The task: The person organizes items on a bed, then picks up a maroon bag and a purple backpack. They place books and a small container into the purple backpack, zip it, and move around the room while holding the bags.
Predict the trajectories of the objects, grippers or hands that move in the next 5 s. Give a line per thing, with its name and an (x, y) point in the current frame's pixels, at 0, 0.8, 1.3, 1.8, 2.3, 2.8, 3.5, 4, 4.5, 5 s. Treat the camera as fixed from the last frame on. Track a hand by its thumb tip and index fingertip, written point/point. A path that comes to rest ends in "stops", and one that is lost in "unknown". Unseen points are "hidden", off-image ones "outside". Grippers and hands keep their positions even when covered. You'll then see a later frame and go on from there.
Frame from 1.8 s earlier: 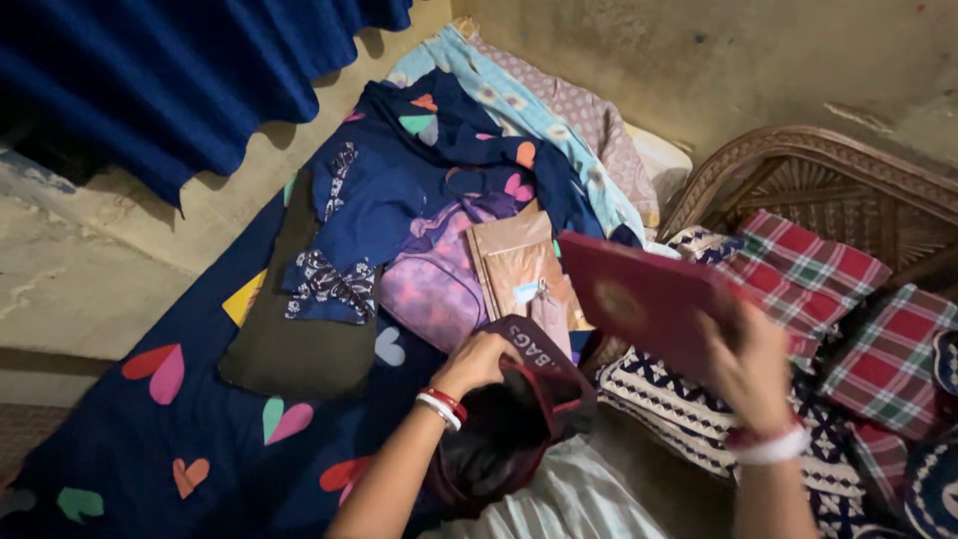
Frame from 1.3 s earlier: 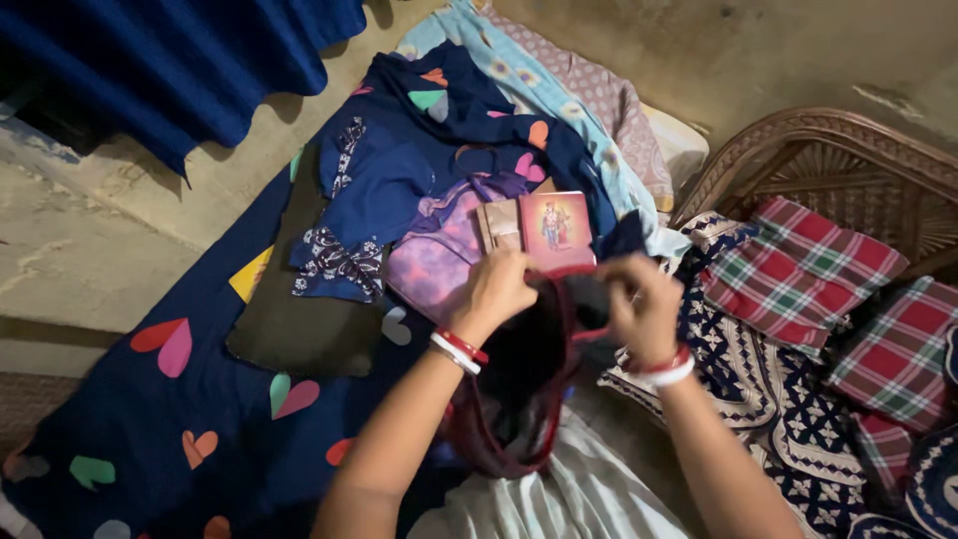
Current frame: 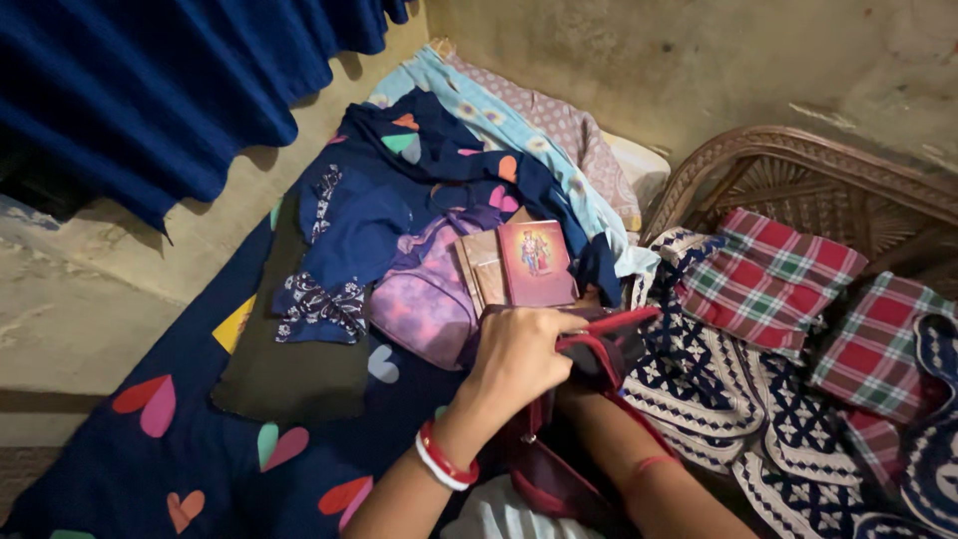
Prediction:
maroon bag: (566, 404) (522, 394) (544, 375) (542, 355) (541, 382) (529, 425) (568, 396) (577, 403) (573, 395) (441, 408)
dark pen: hidden (575, 369) (522, 403) (548, 384) (580, 374) (609, 378) (658, 340) (634, 358) (639, 303) (582, 316)
left hand: (559, 354)/(582, 323) (522, 323)/(529, 303) (536, 307)/(529, 272) (509, 369)/(524, 354) (559, 374)/(559, 361) (564, 388)/(562, 378) (530, 417)/(529, 397) (605, 420)/(592, 420) (581, 431)/(571, 430) (404, 355)/(397, 359)
right hand: (526, 346)/(524, 337) (588, 395)/(581, 384) (527, 412)/(540, 405) (554, 389)/(549, 362) (575, 378)/(593, 354) (612, 383)/(610, 366) (649, 343)/(643, 341) (625, 361)/(626, 353) (617, 318)/(621, 315) (584, 328)/(581, 322)

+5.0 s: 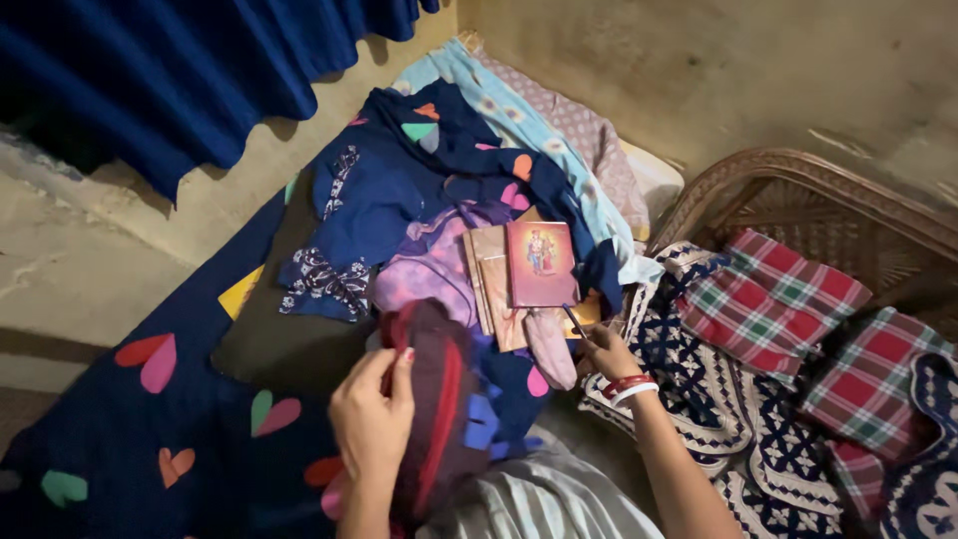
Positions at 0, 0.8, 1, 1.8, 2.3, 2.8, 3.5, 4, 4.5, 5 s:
maroon bag: (434, 407) (416, 316) (387, 337) stops
dark pen: (578, 326) (552, 322) (545, 304) (515, 275) hidden hidden hidden hidden hidden hidden
purple and pink backpack: (431, 269) (431, 269) (431, 269) (453, 277) (448, 267) (440, 282) (454, 321) (465, 308) (476, 274) (464, 289)
left hand: (405, 353)/(397, 357) (497, 345)/(496, 336) (480, 310)/(475, 303) (452, 282)/(441, 276) (428, 317)/(436, 304) (403, 374)/(407, 355) (434, 299)/(406, 273) (443, 284)/(433, 268) (437, 270)/(435, 273) (426, 281)/(423, 278)
right hand: (579, 338)/(576, 332) (554, 328)/(548, 321) (546, 307)/(539, 303) (529, 279)/(524, 268) (492, 255)/(485, 236) (461, 324)/(440, 310) (477, 411)/(453, 413) (495, 362)/(467, 361) (431, 333)/(428, 316) (505, 357)/(487, 312)

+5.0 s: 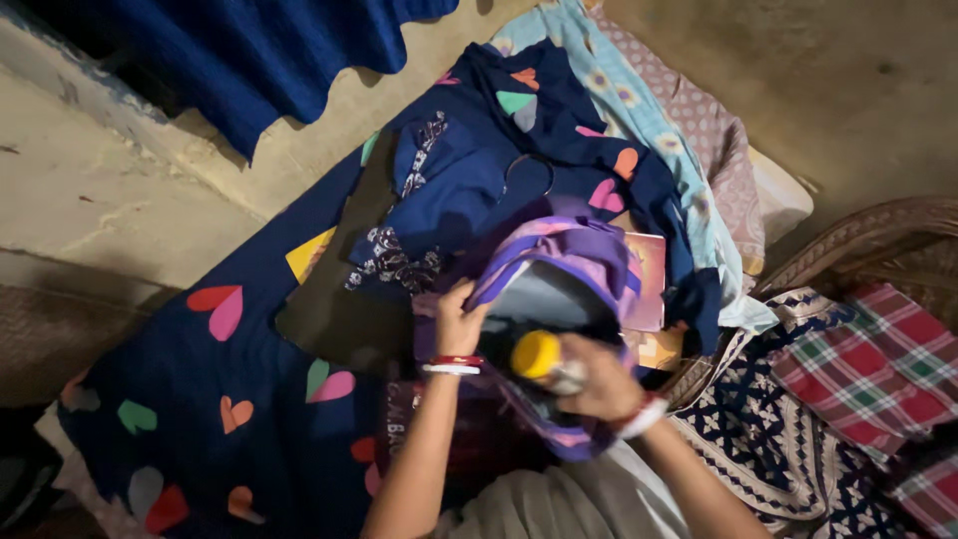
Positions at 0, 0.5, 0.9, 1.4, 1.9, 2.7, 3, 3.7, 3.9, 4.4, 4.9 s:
purple and pink backpack: (536, 322) (507, 327) (506, 314) (501, 300) (526, 311) (518, 325) (518, 326) (515, 326) (519, 337) (517, 356) (510, 356)
small jar with yellow lid: (549, 362) (721, 289) (623, 264) (532, 200) stops
dark grey pouch: hidden (658, 313) (622, 306) (625, 288) stops
left hand: (491, 295)/(488, 290) (459, 323)/(454, 316) (451, 303)/(450, 292) (449, 284)/(447, 278) (458, 302)/(453, 269) (495, 322)/(487, 306) (497, 320)/(490, 311) (528, 383)/(502, 350) (527, 390)/(510, 360) (489, 397)/(449, 361) (547, 403)/(533, 373)
right hand: (562, 406)/(553, 347) (700, 310)/(706, 289) (638, 278)/(651, 267) (541, 394)/(524, 368) (580, 290)/(575, 270) (533, 398)/(528, 351) (541, 382)/(530, 366) (535, 344)/(531, 336) (539, 329)/(538, 325) (583, 338)/(589, 342) (576, 351)/(580, 356)

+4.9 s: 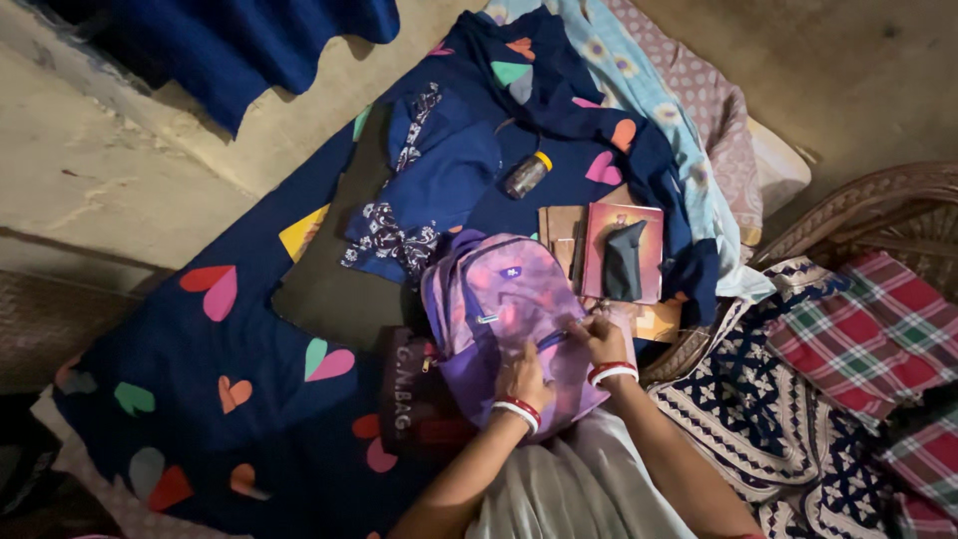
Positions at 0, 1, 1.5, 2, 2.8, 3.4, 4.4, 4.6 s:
purple and pink backpack: (509, 332) (516, 338) (524, 333) (525, 331) (527, 352) (536, 350) (638, 392) (652, 393)
white cloth: hidden hidden (583, 338) (569, 235) stops
left hand: (546, 379)/(531, 350) (558, 392)/(565, 369) (560, 341)/(557, 335) (602, 349)/(596, 336) (569, 374)/(563, 370) (561, 359)/(564, 357) (588, 389)/(596, 389) (593, 400)/(604, 399)
right hand: (573, 327)/(577, 332) (594, 384)/(603, 341) (608, 380)/(615, 340) (603, 381)/(606, 340) (607, 367)/(603, 350) (608, 378)/(604, 363) (723, 371)/(722, 357) (745, 360)/(743, 347)

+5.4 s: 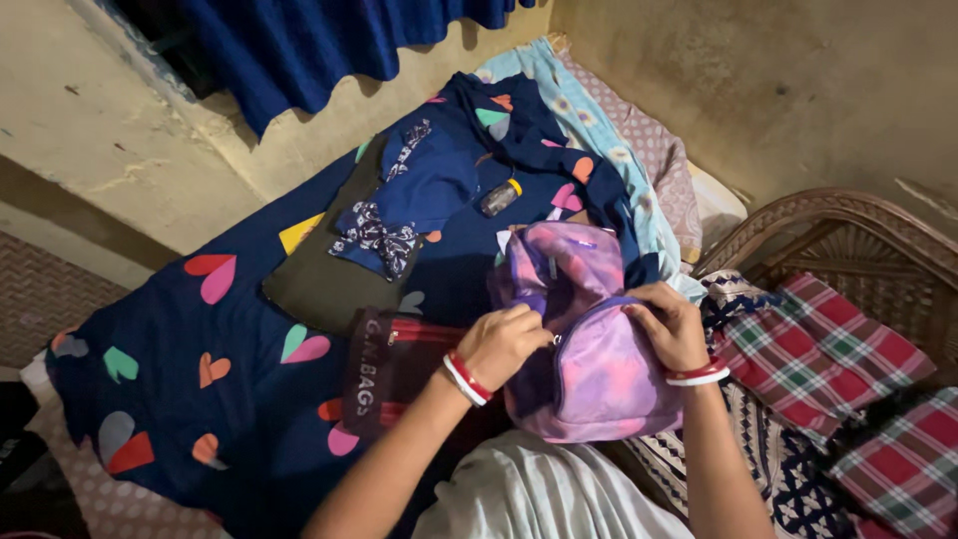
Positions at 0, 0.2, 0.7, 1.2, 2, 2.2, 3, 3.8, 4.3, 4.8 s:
purple and pink backpack: (584, 335) (577, 337) (580, 327) (561, 345) (514, 356) (531, 354) (563, 358) stops
left hand: (541, 344)/(544, 340) (553, 356)/(559, 351) (531, 323)/(530, 317) (525, 273)/(520, 272) (556, 429)/(579, 390) (549, 447)/(569, 422) (506, 379)/(500, 359) (510, 367)/(507, 358) (542, 383)/(529, 376) (539, 387)/(533, 380)
right hand: (629, 308)/(627, 300) (634, 301)/(631, 292) (667, 292)/(655, 282) (648, 322)/(630, 322) (574, 356)/(561, 313) (600, 380)/(587, 371) (636, 404)/(617, 392) (549, 381)/(547, 369) stops

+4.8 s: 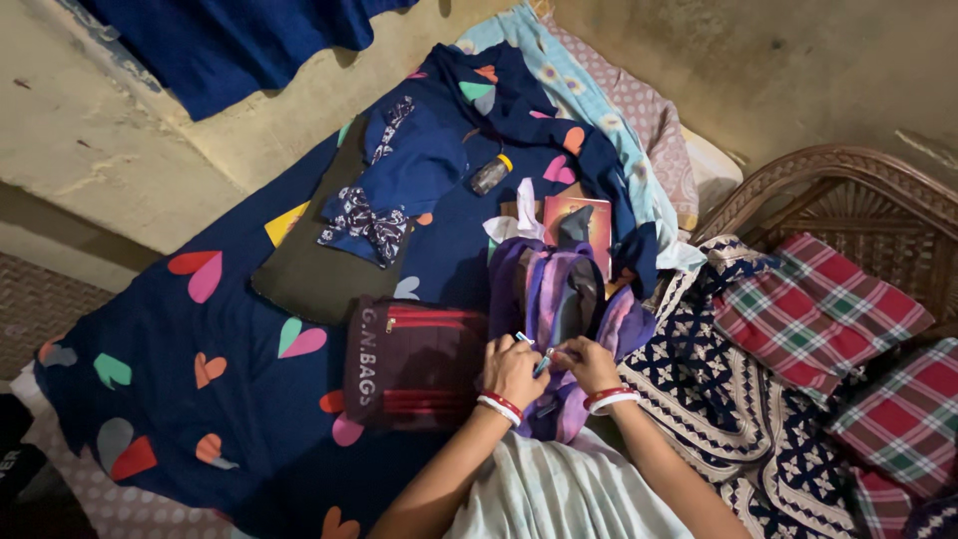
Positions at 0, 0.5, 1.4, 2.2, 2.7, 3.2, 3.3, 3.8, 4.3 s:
purple and pink backpack: (563, 334) (559, 334) (556, 341) (549, 337) (544, 336) (525, 353) (523, 356) (530, 367) (505, 331)
left hand: (546, 369)/(539, 362) (538, 376)/(531, 365) (541, 388)/(538, 385) (560, 385)/(549, 388) (546, 386)/(524, 386) (542, 375)/(532, 374) (545, 387)/(533, 388) (538, 426)/(524, 427) (395, 289)/(403, 286)
right hand: (555, 355)/(556, 351) (552, 374)/(545, 360) (581, 313)/(590, 311) (589, 316)/(599, 315) (600, 301)/(606, 293) (566, 325)/(575, 321) (580, 309)/(585, 308) (603, 295)/(603, 296) (637, 307)/(596, 305)

